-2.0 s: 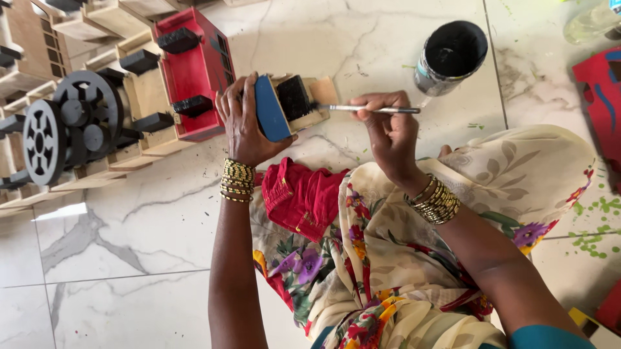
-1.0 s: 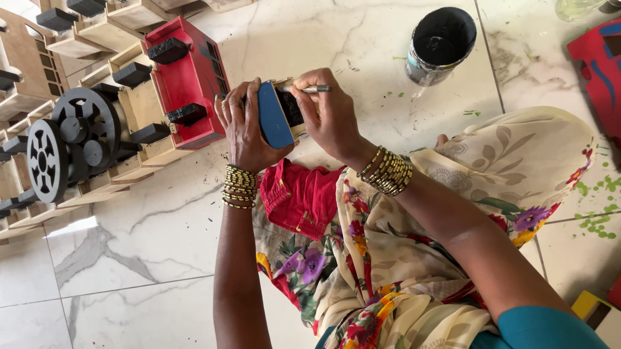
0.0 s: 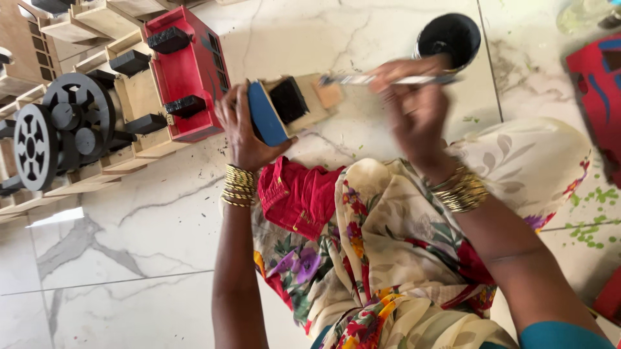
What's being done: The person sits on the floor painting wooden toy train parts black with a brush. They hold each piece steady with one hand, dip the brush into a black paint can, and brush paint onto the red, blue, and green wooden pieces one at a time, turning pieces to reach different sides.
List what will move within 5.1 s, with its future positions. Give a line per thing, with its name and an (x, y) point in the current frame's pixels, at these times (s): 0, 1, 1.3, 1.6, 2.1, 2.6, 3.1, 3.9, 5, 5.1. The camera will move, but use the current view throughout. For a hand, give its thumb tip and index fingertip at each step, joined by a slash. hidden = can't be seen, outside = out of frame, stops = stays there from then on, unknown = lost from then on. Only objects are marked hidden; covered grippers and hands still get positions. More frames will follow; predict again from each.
blue and green wooden toy vehicle: (291, 107) (324, 97) (326, 99) (324, 97) (327, 99) (329, 99) (328, 97) stops
thin paintbrush: (386, 80) (488, 26) (471, 33) (485, 31) (460, 69) (350, 108) (343, 103) (342, 104) (332, 103) (334, 120)
left hand: (299, 135)/(244, 82) (322, 135)/(266, 91) (323, 136)/(267, 93) (321, 133)/(265, 93) (326, 126)/(270, 95) (327, 122)/(270, 95) (324, 122)/(270, 95) stops
right hand: (383, 85)/(393, 78) (486, 22)/(496, 24) (459, 33)/(465, 31) (482, 31)/(491, 30) (471, 69)/(487, 61) (348, 113)/(355, 111) (340, 108)/(346, 104) (338, 107)/(344, 104) (330, 106)/(333, 103) (331, 118)/(335, 116)

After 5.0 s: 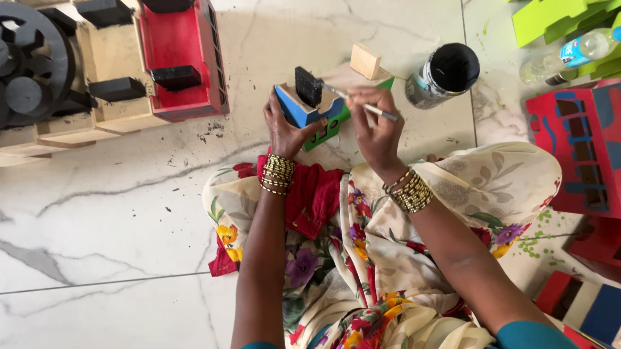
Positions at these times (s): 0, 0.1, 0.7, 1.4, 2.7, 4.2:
thin paintbrush: (357, 101) (354, 118) (355, 117) (390, 127) (356, 135) (363, 126)
left hand: (323, 123)/(269, 88) (321, 125)/(267, 92) (322, 130)/(269, 91) (331, 135)/(286, 82) (333, 134)/(289, 81) (331, 135)/(285, 86)
right hand: (354, 104)/(359, 101) (350, 116)/(356, 114) (350, 118)/(356, 115) (378, 125)/(390, 124) (350, 134)/(353, 130) (360, 123)/(364, 125)

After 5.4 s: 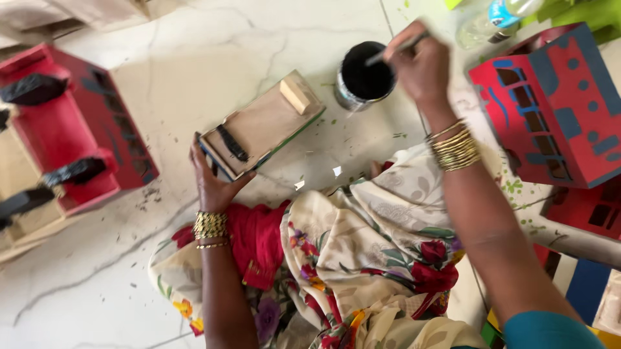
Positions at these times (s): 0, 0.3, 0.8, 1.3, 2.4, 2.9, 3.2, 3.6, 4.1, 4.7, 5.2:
blue and green wooden toy vehicle: (260, 126) (263, 124) (263, 124) (289, 121) (283, 123) (280, 119) (269, 120) (276, 127) stops
thin paintbrush: (396, 49) (373, 60) (417, 46) (368, 79) (276, 120) (287, 135) (391, 70) (391, 57) (414, 62) (317, 124) (307, 137)
left hand: (255, 176)/(194, 135) (256, 177)/(194, 133) (258, 173)/(196, 132) (269, 171)/(218, 133) (255, 180)/(213, 137) (253, 178)/(212, 136) (245, 173)/(203, 136) (258, 175)/(208, 133) (265, 173)/(209, 134) (265, 179)/(208, 140) (263, 187)/(207, 144)
right hand: (390, 49)/(395, 47) (366, 61)/(371, 62) (411, 43)/(420, 36) (369, 78)/(379, 71) (266, 122)/(273, 117) (274, 136)/(280, 130) (375, 71)/(384, 68) (379, 61)/(387, 59) (405, 60)/(417, 56) (314, 122)/(321, 117) (301, 138)/(304, 134)

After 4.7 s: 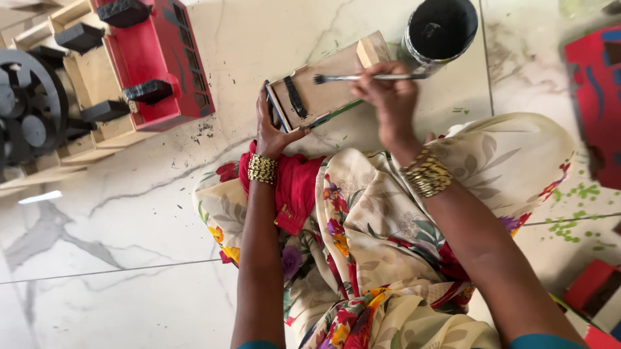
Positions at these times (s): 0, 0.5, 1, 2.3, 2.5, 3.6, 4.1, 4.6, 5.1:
blue and green wooden toy vehicle: (328, 85) (330, 85) (333, 84) (315, 69) (310, 72) (325, 57) (340, 51) (342, 55) (342, 56)
thin paintbrush: (371, 78) (358, 91) (373, 75) outside (487, 14) (474, 50) (313, 100) (313, 96) (314, 93)
left hand: (308, 132)/(262, 84) (305, 140)/(260, 88) (291, 114)/(272, 102) (276, 103)/(254, 85) (274, 101)/(253, 83) (293, 113)/(296, 98) (306, 117)/(309, 103) (303, 117)/(305, 103) (296, 114)/(301, 101)
right hand: (368, 74)/(376, 71) (351, 91)/(355, 87) (373, 75)/(380, 69) outside (468, 13)/(481, 10) (469, 53)/(480, 42) (304, 102)/(306, 98) (305, 99)/(308, 96) (302, 96)/(306, 94)

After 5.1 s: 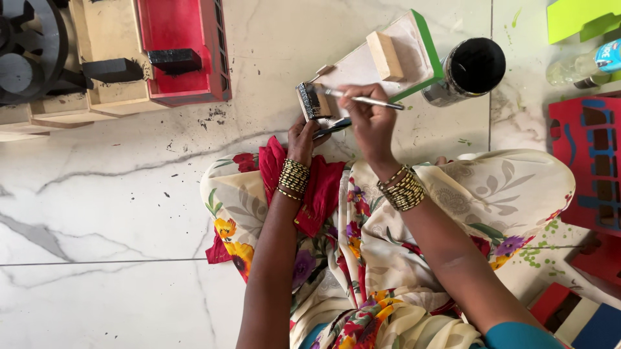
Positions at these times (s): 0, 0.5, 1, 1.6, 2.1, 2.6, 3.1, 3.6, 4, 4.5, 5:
blue and green wooden toy vehicle: (371, 72) (375, 76) (372, 73) (370, 70) (355, 74) (347, 77) (347, 63) (358, 55) (363, 57) stops
thin paintbrush: (359, 98) (357, 109) (357, 116) (367, 117) (508, 66) (489, 62) (505, 71) (363, 103) (358, 111) (358, 101) (355, 105)
left hand: (315, 117)/(320, 106) (317, 116)/(320, 104) (316, 115)/(319, 103) (314, 115)/(319, 105) (304, 117)/(309, 112) (300, 124)/(303, 121) (305, 112)/(309, 106) (311, 107)/(318, 99) (312, 110)/(319, 104) stops
right hand: (347, 99)/(351, 97) (343, 107)/(347, 106) (347, 112)/(353, 109) (353, 113)/(360, 109) (494, 57)/(504, 57) (476, 63)/(483, 63) (531, 74)/(533, 71) (354, 104)/(359, 98) (345, 109)/(346, 105) (342, 101)/(345, 100) (346, 103)/(347, 102)

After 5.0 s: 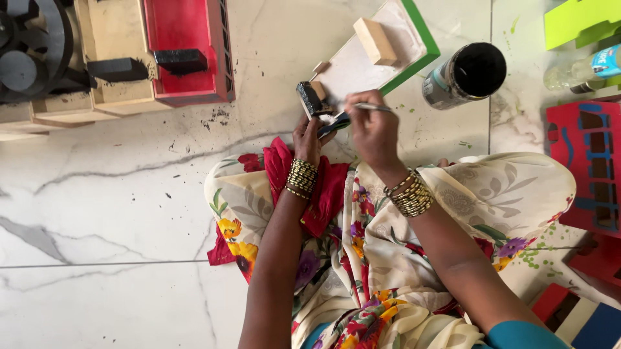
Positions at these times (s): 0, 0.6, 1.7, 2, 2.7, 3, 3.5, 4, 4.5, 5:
thin paintbrush: (361, 106) (359, 104) (345, 88) (355, 95) (348, 85) (346, 89) (358, 123) (358, 126) (363, 115) (350, 97)
right hand: (352, 104)/(353, 103) (349, 105)/(353, 101) (338, 89)/(341, 87) (345, 97)/(349, 94) (342, 86)/(344, 85) (338, 92)/(342, 87) (350, 119)/(350, 118) (352, 126)/(354, 125) (352, 114)/(353, 112) (342, 96)/(345, 93)

